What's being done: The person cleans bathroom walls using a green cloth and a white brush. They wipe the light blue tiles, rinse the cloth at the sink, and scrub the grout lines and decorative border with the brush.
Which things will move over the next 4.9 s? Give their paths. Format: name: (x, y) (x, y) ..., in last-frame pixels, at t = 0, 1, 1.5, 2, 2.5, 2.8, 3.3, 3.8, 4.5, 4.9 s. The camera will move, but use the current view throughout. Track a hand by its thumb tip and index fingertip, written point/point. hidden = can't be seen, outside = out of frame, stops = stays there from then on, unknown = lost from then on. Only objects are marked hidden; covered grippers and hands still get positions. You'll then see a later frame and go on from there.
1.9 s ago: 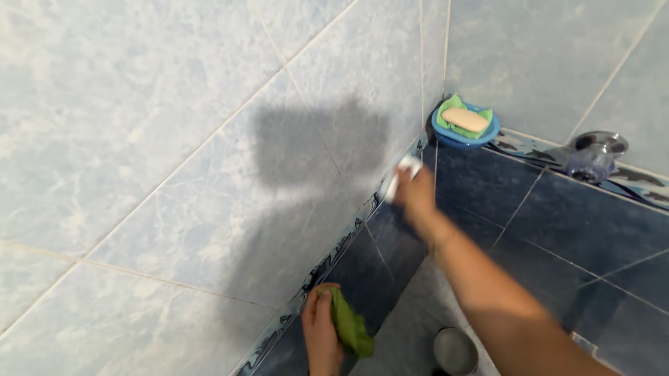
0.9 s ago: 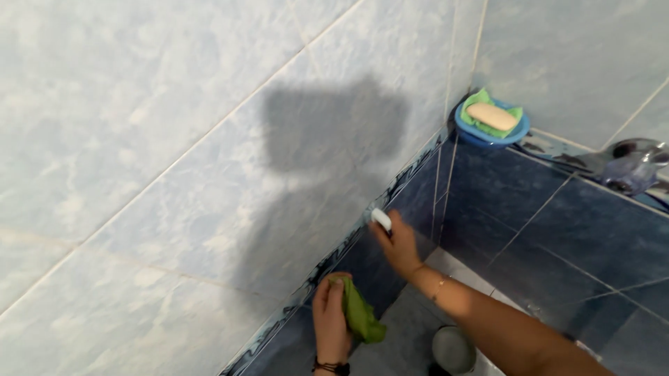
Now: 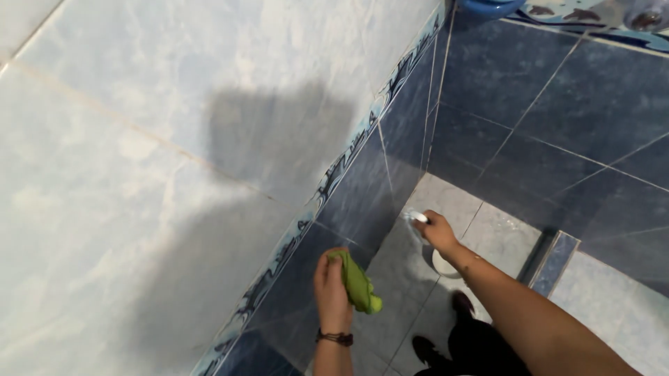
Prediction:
white scrub brush: (415, 217) (463, 214) (452, 217) (451, 229) (436, 230) (419, 228) (415, 222) (395, 184) (363, 228) (360, 244)
green cloth: (356, 282) (427, 251) (422, 257) (421, 267) (411, 251) (400, 246) (393, 247) (360, 253) (348, 266) (341, 274)
small metal pot: (447, 261) (447, 261) (447, 261) (442, 250) (429, 231) (424, 236) stops
left hand: (334, 255)/(346, 251) (420, 233)/(426, 234) (426, 244)/(420, 245) (427, 252)/(424, 254) (410, 238)/(408, 238) (399, 229)/(397, 230) (393, 229)/(391, 226) (366, 234)/(362, 230) (360, 250)/(355, 246) (340, 262)/(325, 262)
right hand: (412, 221)/(415, 223) (458, 212)/(459, 216) (450, 220)/(451, 220) (450, 231)/(449, 232) (438, 234)/(436, 233) (424, 234)/(422, 229) (414, 223)/(414, 224) (389, 187)/(397, 185) (359, 233)/(366, 229) (358, 245)/(364, 240)

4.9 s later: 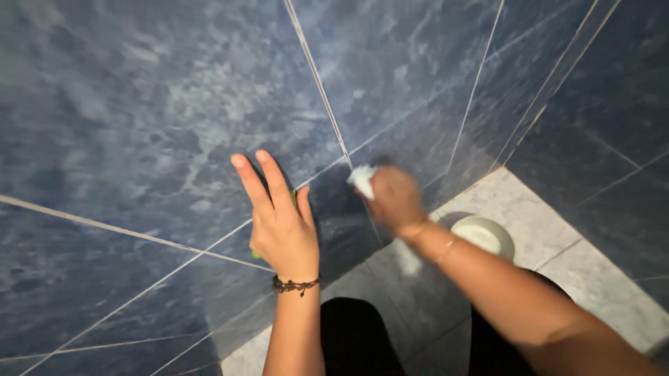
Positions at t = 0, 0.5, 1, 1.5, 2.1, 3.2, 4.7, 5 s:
white scrub brush: (364, 181) (392, 132) (382, 141) (355, 161) (357, 173) (359, 177) outside outside
green cloth: (291, 207) (301, 196) (318, 243) (216, 266) (253, 245) (265, 228) (211, 278) (206, 268)
left hand: (304, 186)/(261, 155) (317, 179)/(263, 149) (303, 192)/(267, 153) (223, 239)/(166, 225) (263, 223)/(209, 201) (274, 212)/(220, 187) (255, 176)/(188, 132) (254, 161)/(170, 108)
right hand: (359, 180)/(375, 176) (401, 145)/(400, 145) (375, 162)/(378, 162) (339, 184)/(341, 184) (347, 177)/(361, 180) (351, 183)/(363, 188) outside outside

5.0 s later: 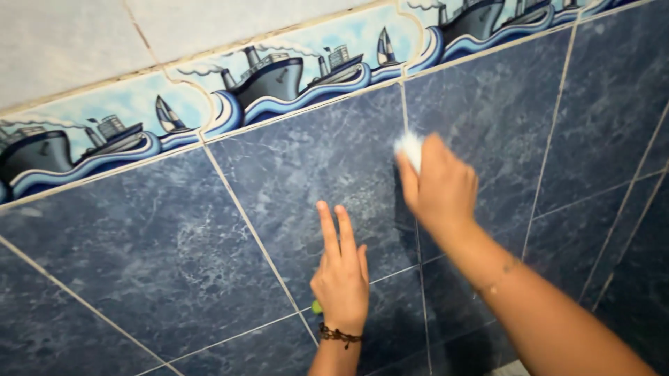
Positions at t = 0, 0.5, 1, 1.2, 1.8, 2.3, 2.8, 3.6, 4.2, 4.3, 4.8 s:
white scrub brush: (411, 151) (412, 145) (417, 164) (418, 184) (420, 207) (524, 177) (472, 138) (470, 61) (455, 172) (451, 210) (446, 227)
green cloth: (318, 306) (318, 309) (320, 310) (320, 310) (328, 313) (404, 272) (329, 294) (320, 294) (314, 295) stops
left hand: (362, 246)/(336, 206) (360, 250)/(340, 207) (360, 250)/(344, 211) (361, 250)/(345, 211) (365, 250)/(347, 212) (404, 197)/(399, 160) (331, 217)/(319, 186) (320, 219)/(302, 190) (315, 220)/(303, 191) (315, 219)/(303, 189) (315, 218)/(311, 191)
right hand: (398, 151)/(423, 154) (401, 145)/(426, 146) (407, 166)/(430, 167) (409, 182)/(432, 184) (411, 207)/(433, 214) (517, 166)/(538, 174) (464, 125)/(488, 130) (455, 67)/(480, 64) (447, 167)/(467, 176) (445, 196)/(462, 208) (440, 219)/(454, 231)

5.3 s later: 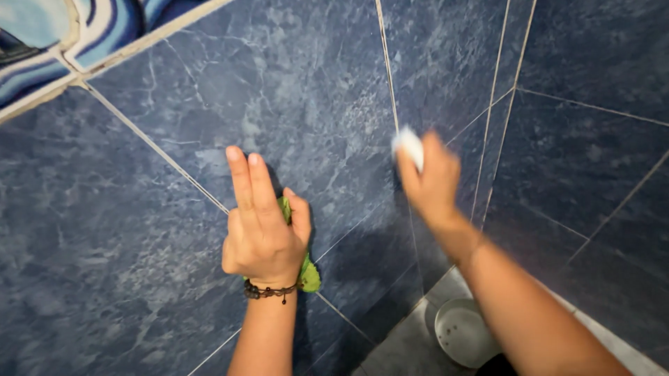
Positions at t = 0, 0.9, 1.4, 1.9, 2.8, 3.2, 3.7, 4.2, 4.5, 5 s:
white scrub brush: (409, 149) (436, 163) (431, 276) (461, 347) (447, 198) (457, 139) (455, 139) (472, 124) (421, 169) (421, 166)
green cloth: (304, 266) (310, 271) (312, 277) (332, 288) (335, 285) (315, 283) (320, 278) (323, 278) stops
left hand: (274, 185)/(249, 155) (279, 192)/(265, 156) (281, 205)/(275, 174) (309, 225)/(317, 212) (319, 224)/(325, 210) (296, 224)/(294, 212) (304, 225)/(299, 213) (306, 225)/(302, 215) (308, 223)/(305, 214) (311, 222)/(307, 210)
right hand: (400, 146)/(416, 152) (422, 162)/(436, 172) (424, 280)/(434, 274) (450, 340)/(452, 341) (438, 212)/(447, 209) (447, 132)/(462, 133) (456, 131)/(471, 134) (473, 114)/(488, 116) (423, 158)/(442, 156) (421, 158)/(436, 159)

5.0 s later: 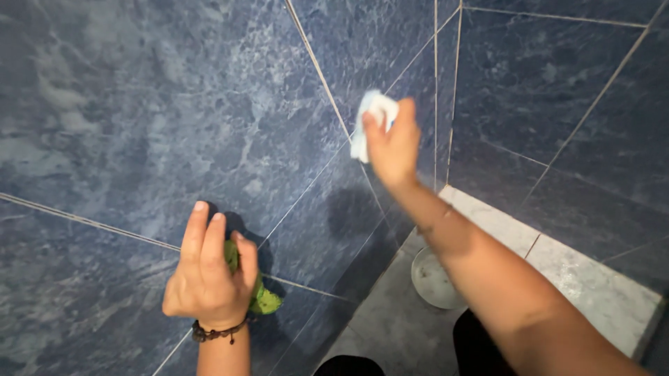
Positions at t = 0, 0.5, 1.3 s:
white scrub brush: (371, 123) (355, 127) (438, 234)
green cloth: (258, 292) (253, 301) (367, 295)
left hand: (228, 226)/(216, 214) (226, 228)/(213, 216) (371, 256)/(370, 248)
right hand: (369, 114)/(387, 113) (349, 138)/(368, 135) (432, 228)/(442, 227)

